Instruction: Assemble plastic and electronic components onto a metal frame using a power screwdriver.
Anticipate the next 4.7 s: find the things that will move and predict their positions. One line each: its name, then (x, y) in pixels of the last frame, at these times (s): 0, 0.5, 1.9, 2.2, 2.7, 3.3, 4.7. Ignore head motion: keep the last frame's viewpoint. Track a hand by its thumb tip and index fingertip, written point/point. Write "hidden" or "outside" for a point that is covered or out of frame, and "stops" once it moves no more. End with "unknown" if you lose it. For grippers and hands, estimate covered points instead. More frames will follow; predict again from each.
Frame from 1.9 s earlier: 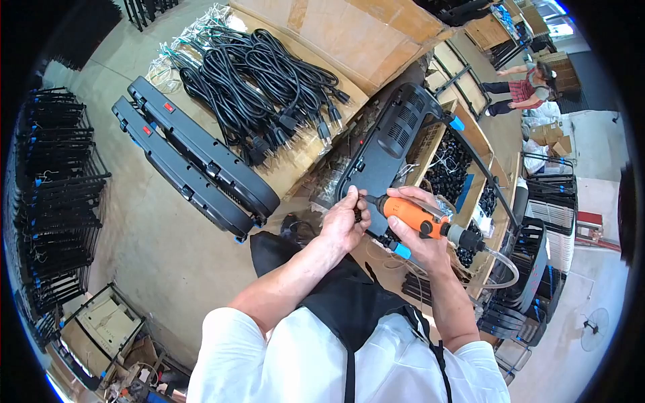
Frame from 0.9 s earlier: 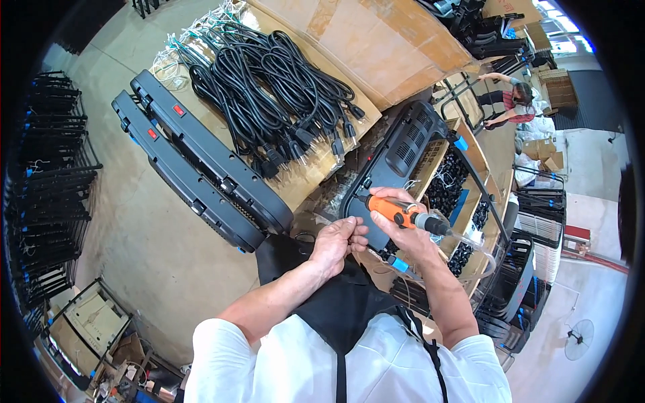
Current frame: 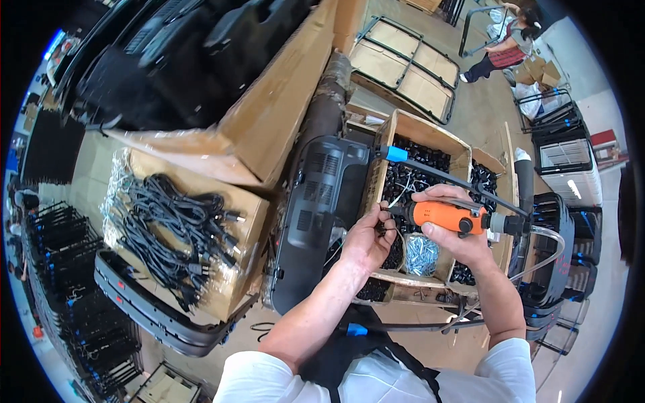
orange power screwdriver: (448, 217) (424, 137) (415, 128) (424, 133) (408, 129) (392, 120) (365, 114)
left hand: (373, 203)/(384, 206) (380, 183)/(392, 183) (368, 185)/(375, 181) (365, 174)/(371, 172) (362, 177)/(373, 181) (360, 171)/(372, 174) (362, 188)/(375, 187)
right hand: (426, 229)/(432, 189) (404, 146)/(405, 120) (390, 141)/(391, 117) (402, 144)/(402, 115) (390, 141)/(391, 118) (379, 143)/(372, 119) (351, 134)/(348, 114)

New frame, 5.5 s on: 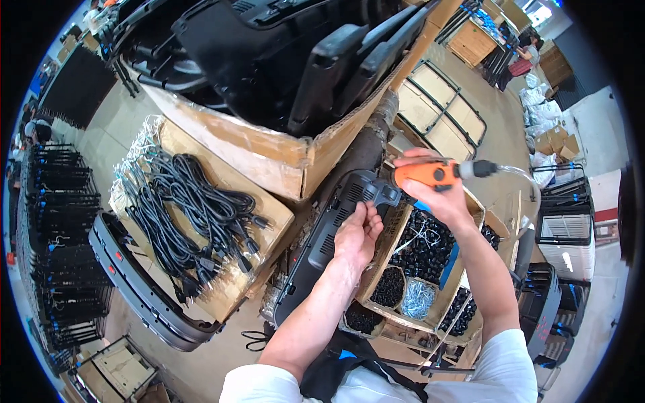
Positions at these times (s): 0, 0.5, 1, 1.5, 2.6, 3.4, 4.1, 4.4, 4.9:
orange power screwdriver: (428, 174) (414, 191) (373, 165) (369, 168) outside (407, 334) stops
metal frame with vented plastic housing: (328, 237) (328, 237) (328, 237) (328, 237) (329, 243) (329, 260) (312, 260) (183, 285) (130, 372)
left hand: (360, 202)/(371, 203) (350, 190)/(362, 191) (373, 213)/(382, 208) (368, 274)/(376, 268) (373, 358)/(363, 345) (366, 346)/(348, 341) (346, 346)/(353, 345) (278, 394)/(284, 386) (136, 344)/(132, 334)
right hand: (403, 185)/(405, 155) (392, 204)/(392, 171) (358, 182)/(359, 154) (352, 185)/(352, 166) outside/(440, 401) (397, 373)/(390, 369) (476, 225)/(475, 223) (579, 321)/(578, 301) outside

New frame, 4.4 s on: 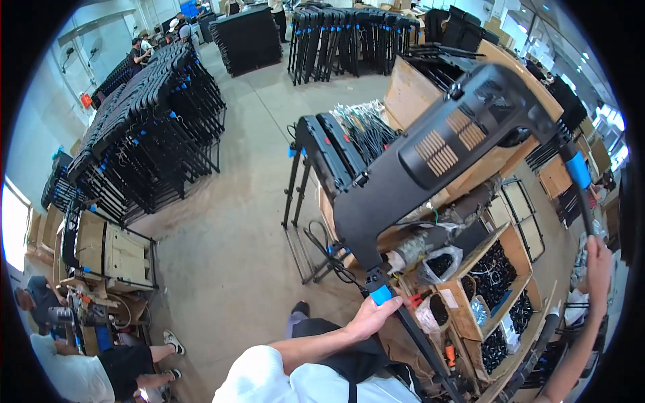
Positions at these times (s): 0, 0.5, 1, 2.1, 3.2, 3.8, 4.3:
metal frame with vented plastic housing: (433, 161) (318, 176) (298, 202) (317, 196) stops
left hand: (398, 299)/(402, 298) (259, 209)/(264, 200) (269, 179)/(268, 173) (409, 294)/(405, 296) (416, 306)/(417, 303) (422, 299)/(421, 293) (408, 305)/(405, 302)
right hand: (589, 241)/(588, 249) (410, 322)/(419, 306) (314, 292)/(320, 285) (433, 333)/(425, 339) (425, 337)/(428, 331) (435, 319)/(437, 312) (409, 317)/(416, 312)

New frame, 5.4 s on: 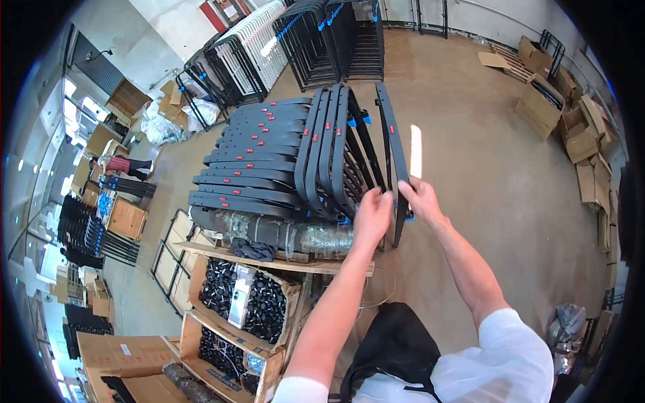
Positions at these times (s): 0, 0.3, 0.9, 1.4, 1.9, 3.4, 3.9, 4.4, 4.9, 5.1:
black metal frame with blue clips: (393, 151) (424, 200) (301, 289) (254, 349) (276, 326) (274, 334) stops
black pneumatic drill: (325, 300) (325, 300) (325, 300) (325, 300) (332, 298) (316, 237) (315, 237) (316, 233) (223, 220) (194, 217)
left hand: (382, 195)/(380, 195) (442, 235)/(438, 246) (265, 398)/(270, 395) outside outside (292, 229)/(306, 227) (300, 238)/(308, 233) (303, 233)/(309, 229) (206, 218)/(212, 213) (179, 213)/(185, 209)
right hand: (393, 186)/(400, 196) (424, 260)/(410, 269) (447, 251)/(434, 257) (312, 245)/(313, 244) (325, 284)/(320, 277) (317, 249)/(329, 244) (318, 255)/(331, 247) (323, 259)/(331, 258) (221, 240)/(234, 235) (196, 229)/(205, 227)

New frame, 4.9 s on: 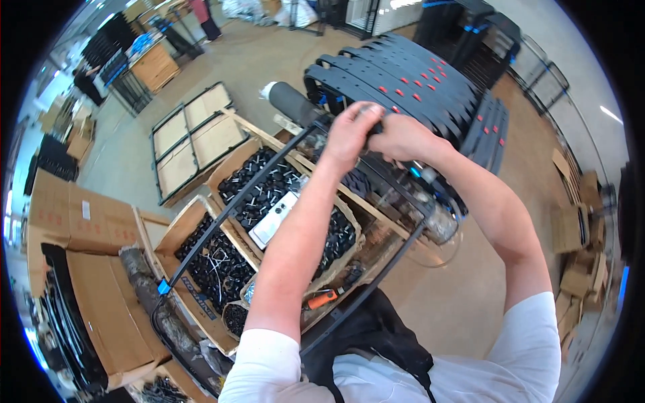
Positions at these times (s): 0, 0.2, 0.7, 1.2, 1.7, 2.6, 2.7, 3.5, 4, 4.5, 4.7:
black pneumatic drill: (374, 126) (316, 92) (303, 91) (309, 94) (295, 93) (195, 197) (196, 197) (200, 199) (209, 273) (323, 359) (334, 351)
left hand: (376, 110)/(383, 111) (315, 76)/(322, 78) (302, 77)/(309, 78) (307, 81)/(311, 80) (297, 79)/(302, 80) (185, 184)/(192, 180) (185, 185)/(192, 181) (186, 185)/(193, 179) (183, 269)/(194, 254) (323, 350)/(333, 340) (330, 343)/(338, 336)
right hand: (374, 147)/(384, 152) (322, 109)/(330, 115) (312, 106)/(321, 110) (315, 114)/(320, 116) (302, 112)/(307, 111) (202, 211)/(213, 206) (204, 212)/(217, 208) (212, 212)/(213, 210) (217, 287)/(231, 275) (335, 363)/(354, 349) (343, 354)/(360, 345)

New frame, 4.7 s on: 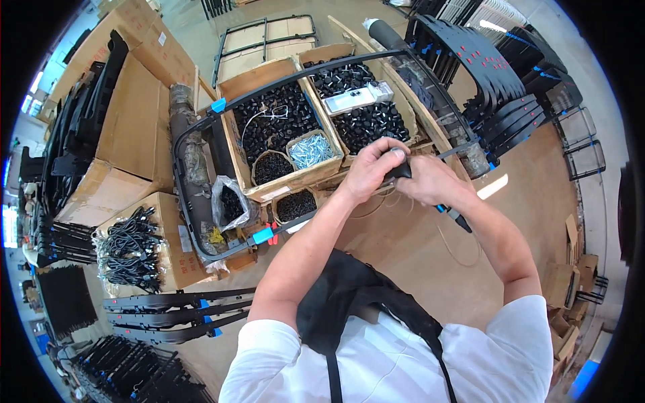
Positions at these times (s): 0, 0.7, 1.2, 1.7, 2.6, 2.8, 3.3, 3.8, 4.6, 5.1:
black pneumatic drill: (400, 166) (390, 170) (399, 164) (322, 166) (241, 155) (242, 153) (239, 152) (239, 155) (251, 151) (250, 149)
left hand: (400, 154)/(407, 153) (391, 156)/(398, 155) (398, 148)/(404, 148) (306, 137)/(313, 147) (231, 139)/(235, 153) (232, 137)/(231, 152) (230, 135)/(225, 150) (233, 138)/(226, 154) (246, 134)/(237, 150) (246, 133)/(234, 146)
right hand: (400, 185)/(414, 188) (393, 187)/(405, 191) (407, 185)/(409, 183) (332, 179)/(319, 145) (249, 164)/(243, 143) (247, 165)/(242, 139) (243, 164)/(239, 141) (244, 165)/(240, 149) (262, 160)/(255, 140) (259, 159)/(253, 135)

